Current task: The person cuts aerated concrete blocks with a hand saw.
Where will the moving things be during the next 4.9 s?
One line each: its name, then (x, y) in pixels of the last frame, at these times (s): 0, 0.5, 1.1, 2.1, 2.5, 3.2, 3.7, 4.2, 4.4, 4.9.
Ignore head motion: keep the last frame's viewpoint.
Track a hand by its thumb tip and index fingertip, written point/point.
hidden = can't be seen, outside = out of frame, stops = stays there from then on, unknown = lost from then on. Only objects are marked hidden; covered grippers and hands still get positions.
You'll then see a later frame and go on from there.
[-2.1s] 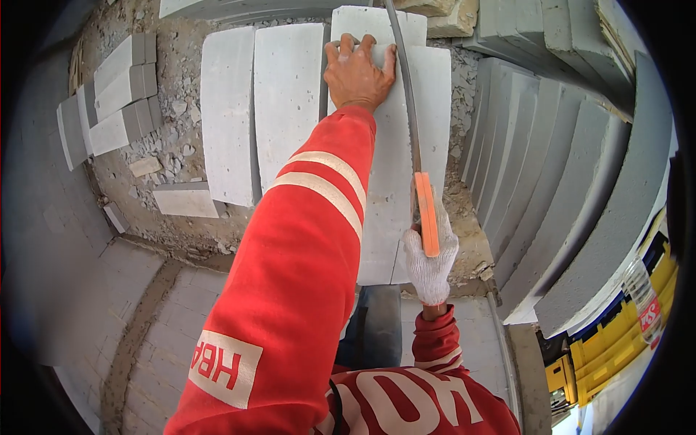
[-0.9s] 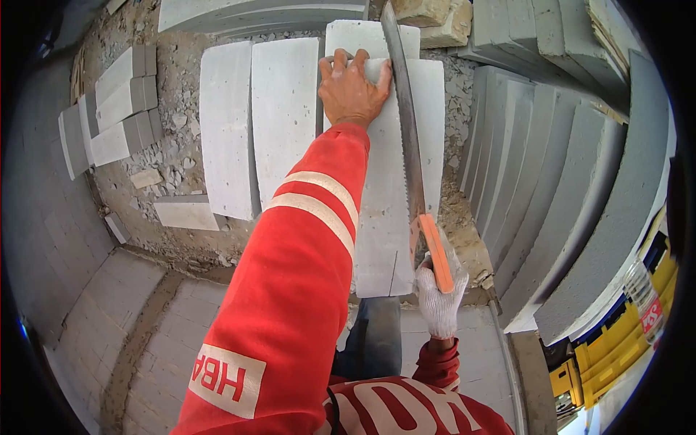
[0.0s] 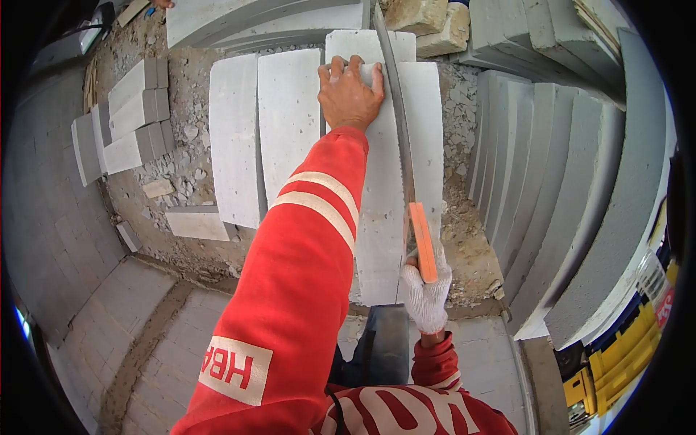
hand saw with orange handle: (406, 152) (407, 162) (409, 173) (405, 146) (412, 185) (403, 151) (400, 143) (408, 141) (406, 142) (413, 177)
left hand: (377, 67)/(358, 64) (377, 69)/(358, 65) (378, 68)/(359, 63) (379, 69)/(359, 65) (379, 71)/(358, 66) (370, 65)/(357, 64) (370, 64)/(356, 60) (374, 82)/(352, 59) stops
right hand: (404, 265)/(419, 228) (408, 269)/(417, 244) (410, 278)/(421, 249) (404, 258)/(417, 223) (409, 294)/(422, 262) (400, 247)/(416, 211) (392, 212)/(414, 174) (407, 216)/(421, 177) (405, 216)/(417, 178) (414, 292)/(436, 252)

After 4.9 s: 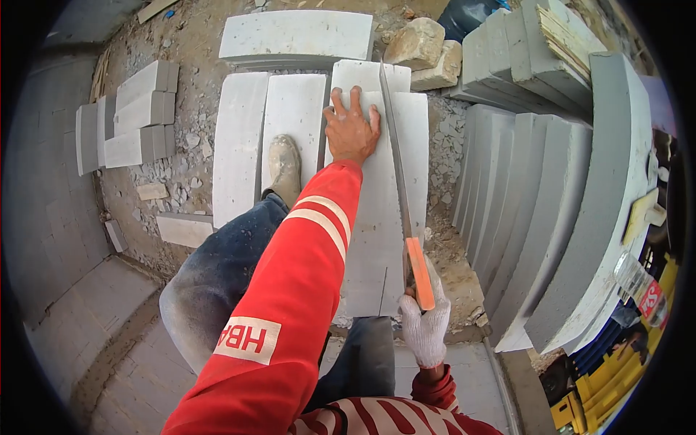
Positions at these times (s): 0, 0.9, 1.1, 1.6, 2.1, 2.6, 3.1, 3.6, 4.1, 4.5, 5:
hand saw with orange handle: (401, 190) (398, 170) (388, 123) (392, 155) (393, 155) (396, 171) (395, 163) (395, 164) (394, 164) (392, 146) (396, 168)
right hand: (400, 292)/(419, 257) (396, 271)/(408, 246) (387, 215)/(396, 200) (386, 236)/(396, 214) (387, 241)/(401, 221) (389, 248)/(400, 226) (391, 255)/(404, 228) (388, 262)/(402, 232) (387, 270)/(402, 242) (385, 239)/(396, 225) (387, 255)/(403, 226)

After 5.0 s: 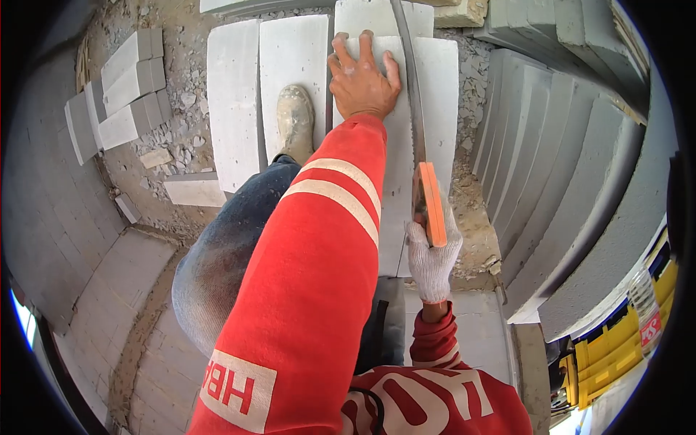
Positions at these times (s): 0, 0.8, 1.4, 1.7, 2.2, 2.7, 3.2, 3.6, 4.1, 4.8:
hand saw with orange handle: (419, 128) (420, 152) (416, 121) (415, 125) (413, 87) (411, 86) (418, 174) (418, 176) (419, 184) (415, 124)
left hand: (386, 56)/(368, 37) (393, 70)/(373, 53) (385, 52)/(367, 33) (385, 55)/(368, 35) (384, 55)/(368, 36) (387, 57)/(370, 36) (382, 54)/(366, 34) (385, 49)/(367, 30) (385, 56)/(366, 37) (385, 54)/(367, 36)
right hand: (406, 231)/(425, 198) (413, 253)/(430, 220) (406, 222)/(422, 190) (409, 240)/(429, 204) (412, 209)/(422, 183) (405, 198)/(427, 163) (407, 277)/(428, 245) (409, 282)/(427, 250) (412, 286)/(424, 258) (408, 228)/(424, 194)

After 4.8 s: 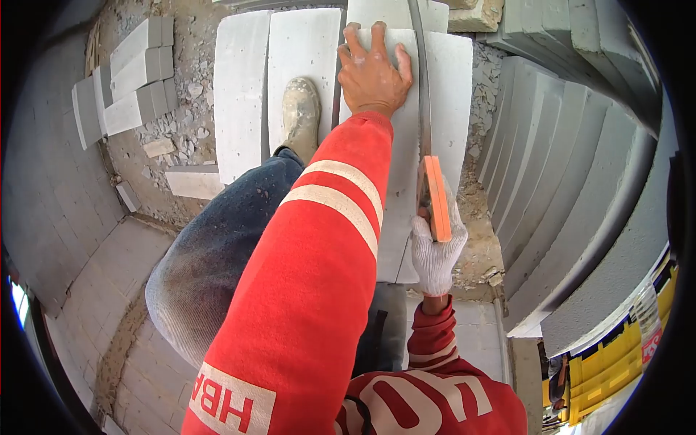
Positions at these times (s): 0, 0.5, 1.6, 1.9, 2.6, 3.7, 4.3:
hand saw with orange handle: (425, 122) (424, 83) (430, 141) (421, 79) (431, 151) (462, 157) (450, 161)
left hand: (398, 48)/(380, 29) (396, 50)/(379, 29) (397, 51)/(381, 30) (396, 51)/(380, 29) (395, 51)/(379, 28) (435, 62)/(430, 36) (433, 58)/(429, 33)
right hand: (413, 231)/(431, 196) (417, 192)/(429, 164) (421, 260)/(439, 227) (412, 198)/(427, 175) (424, 287)/(445, 247) (423, 285)/(451, 250) (418, 254)/(462, 223)

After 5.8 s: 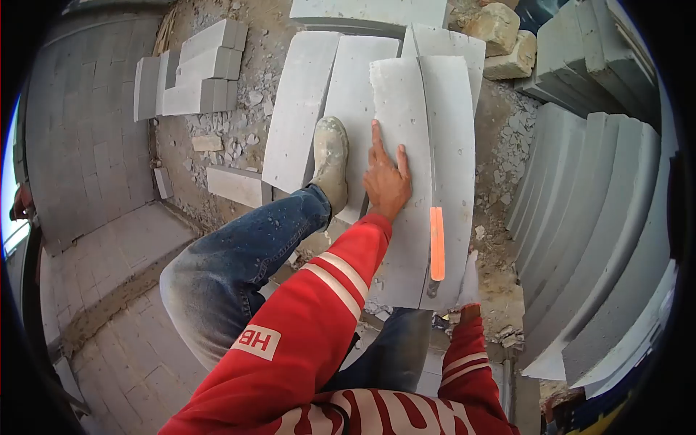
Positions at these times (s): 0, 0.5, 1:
white aerated concrete block with pencil line: (422, 179) (450, 176) (441, 172)
left hand: (400, 148)/(371, 123) (403, 146)/(376, 116) (397, 173)/(376, 142)
right hand: (472, 249)/(455, 245) (477, 252)/(471, 248) (435, 239)/(443, 232)

